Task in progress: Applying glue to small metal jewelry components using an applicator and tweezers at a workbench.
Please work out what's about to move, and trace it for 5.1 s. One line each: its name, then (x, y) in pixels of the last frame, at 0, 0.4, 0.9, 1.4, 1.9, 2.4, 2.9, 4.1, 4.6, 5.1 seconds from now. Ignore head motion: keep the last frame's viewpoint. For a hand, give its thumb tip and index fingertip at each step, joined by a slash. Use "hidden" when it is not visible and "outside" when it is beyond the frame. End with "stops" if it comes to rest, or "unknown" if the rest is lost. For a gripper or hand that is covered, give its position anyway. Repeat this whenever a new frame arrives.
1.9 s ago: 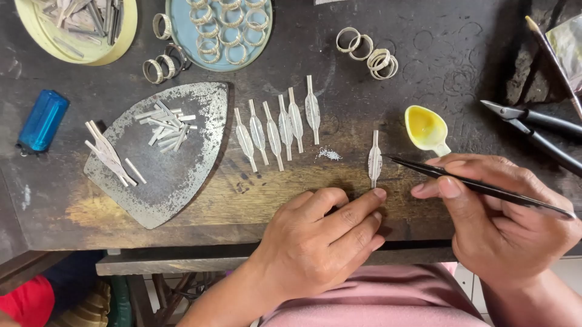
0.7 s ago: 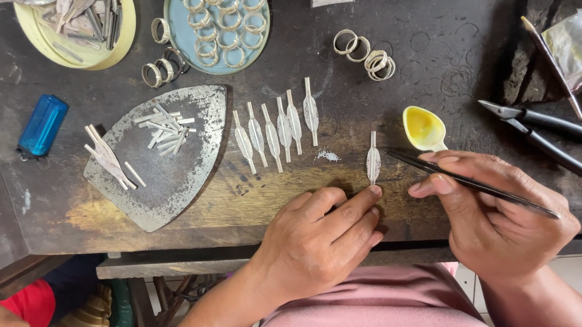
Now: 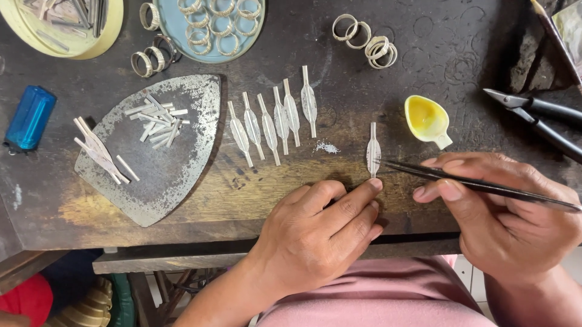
black tweezers: (480, 185) (476, 188) (481, 187) (474, 180) (475, 181) (489, 192) (482, 199) (484, 192) (485, 179) (481, 178)
left hand: (381, 219)/(373, 209) (381, 220)/(371, 212) (382, 221)/(371, 210) (383, 222)/(373, 213) (380, 222)/(373, 213) (382, 224)/(375, 214) (382, 226)/(376, 212) (384, 225)/(375, 210) (393, 220)/(386, 181) (398, 218)/(386, 175)
right hand: (445, 174)/(441, 177) (438, 178)/(432, 184) (448, 176)/(434, 188) (436, 167)/(440, 163) (437, 166)/(434, 168) (454, 186)/(445, 184) (441, 189)/(437, 191) (453, 184)/(450, 182) (444, 163)/(451, 155) (445, 165)/(452, 153)

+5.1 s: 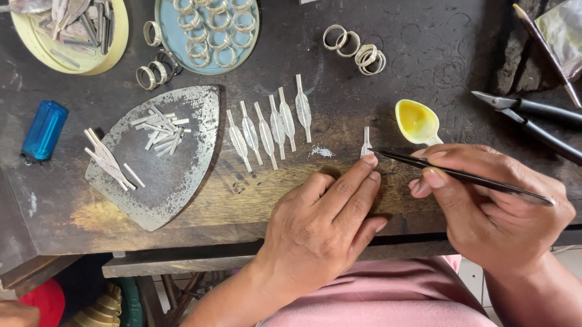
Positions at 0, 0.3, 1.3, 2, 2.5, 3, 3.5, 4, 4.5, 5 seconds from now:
black tweezers: (465, 176) (467, 177) (461, 175) (465, 174) (469, 188) (467, 187) (478, 179) (465, 169) (465, 170) (470, 171)
left hand: (388, 217)/(375, 175) (392, 220)/(379, 178) (387, 225)/(375, 184) (378, 239)/(366, 216) (376, 226)/(365, 211) stops
right hand: (430, 165)/(437, 154) (434, 170)/(438, 161) (430, 164)/(434, 157) (428, 163)/(431, 158) (430, 176)/(426, 187) (428, 175)/(423, 190) (436, 163)/(430, 172) (430, 156)/(435, 152) (429, 156)/(433, 150) (431, 159)/(437, 154)

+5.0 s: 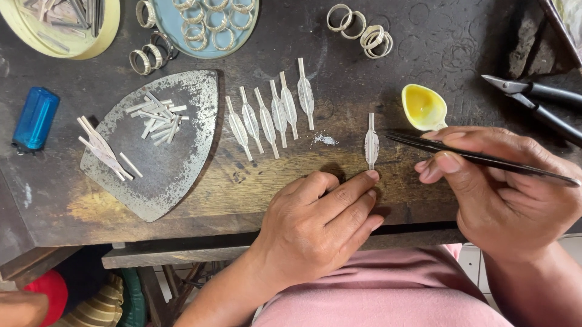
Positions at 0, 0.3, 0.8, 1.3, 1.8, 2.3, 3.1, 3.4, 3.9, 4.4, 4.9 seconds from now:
black tweezers: (482, 159) (491, 161) (499, 153) (498, 165) (503, 173) (506, 167) (507, 163) (507, 163) (466, 156) (417, 115) (404, 127)
decorated leaf-shaped silver strip: (371, 145) (371, 145) (371, 145) (369, 152) (359, 133) (347, 101) (324, 89) (324, 88) (325, 93) stops
left hand: (382, 213)/(371, 199) (382, 214)/(373, 200) (380, 230)/(370, 213) (392, 258)/(379, 236) (393, 244)/(369, 223) (384, 212)/(362, 184) (370, 191)/(345, 171) (361, 192)/(336, 174) (349, 206)/(313, 190) (326, 188)/(296, 173) (325, 185)/(298, 171)
right hand: (441, 147)/(447, 142) (449, 147)/(450, 142) (465, 146)/(469, 138) (463, 154)/(462, 152) (467, 162)/(465, 161) (474, 157)/(471, 153) (471, 151)/(473, 146) (470, 152)/(473, 147) (425, 145)/(433, 125) (389, 109)/(389, 101) (382, 120)/(381, 105)

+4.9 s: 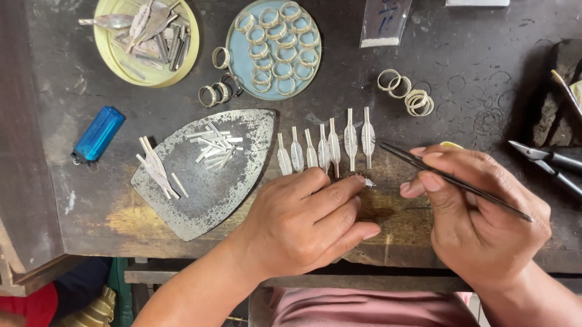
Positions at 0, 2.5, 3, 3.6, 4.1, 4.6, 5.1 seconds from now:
black tweezers: (453, 181) hidden hidden (409, 194) (504, 203) (580, 244) (567, 249)
plain leaf-shaped silver strip: hidden hidden (135, 2) (184, 30) (376, 214) (391, 221) (394, 222)
left hand: (379, 224)/(350, 208) (124, 45)/(129, 55) (91, 30)/(86, 38) (135, 60)/(124, 22) (391, 273)/(388, 249) (393, 274)/(408, 258) (404, 278)/(413, 259)

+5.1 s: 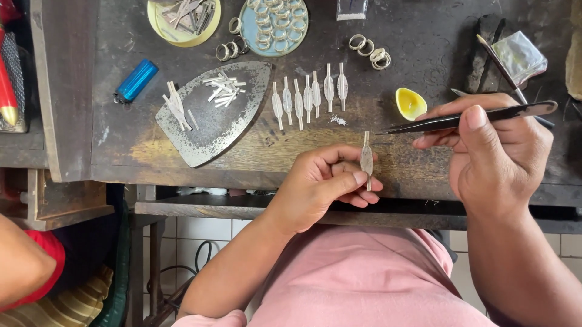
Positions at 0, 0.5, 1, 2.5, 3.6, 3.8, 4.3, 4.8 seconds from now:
black tweezers: (467, 119) (464, 119) (420, 118) (524, 96) (450, 95) (449, 94) (452, 91) (447, 84)
plain leaf-shaped silver strip: (366, 160) (364, 160) (368, 153) (366, 126) stops
left hand: (365, 177)/(373, 165) (363, 178)/(369, 166) (353, 172)/(359, 157) (369, 127)/(361, 122) (367, 129)/(357, 115) (352, 110)/(342, 104) (348, 106)/(339, 105) (366, 150)/(342, 146)
right hand: (472, 109)/(438, 117) (451, 114)/(423, 119) (385, 131)/(388, 147) (486, 114)/(461, 112) (496, 97)/(456, 103) (497, 98)/(456, 106) (500, 91)/(457, 94) (500, 86)/(455, 88)

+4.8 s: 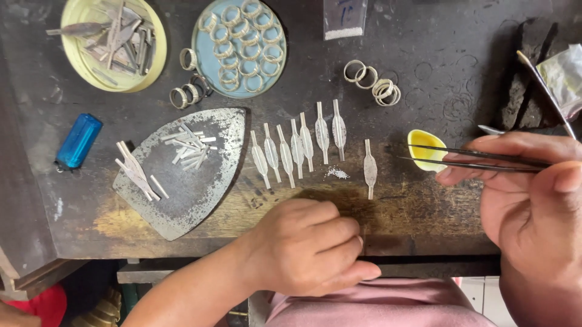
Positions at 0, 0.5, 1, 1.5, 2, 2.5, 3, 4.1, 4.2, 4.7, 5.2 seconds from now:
black tweezers: (486, 161) (522, 223) (421, 192) (412, 190) (413, 185) (420, 194) stops
thin brown glue brush: (547, 94) (547, 94) (547, 94) (547, 94) (547, 94) (544, 97) (544, 143) (506, 165) (504, 165) (518, 172) (447, 170)
left hand: (381, 266)/(347, 246) (370, 271)/(324, 263) outside outside outside/(338, 326) (386, 261)/(342, 261) (375, 236)/(370, 217) (392, 244)/(380, 223) (391, 244)/(378, 223) (388, 245)/(373, 222) (386, 240)/(368, 219)
right hand: (567, 175)/(490, 143) (501, 231)/(480, 193) (407, 207)/(415, 175) (403, 195)/(408, 172) (411, 208)/(417, 182) (568, 129)/(562, 112) (538, 184)/(565, 129) (504, 154)/(509, 161) (503, 154)/(507, 161) (517, 168)/(506, 165) (439, 171)/(441, 166)

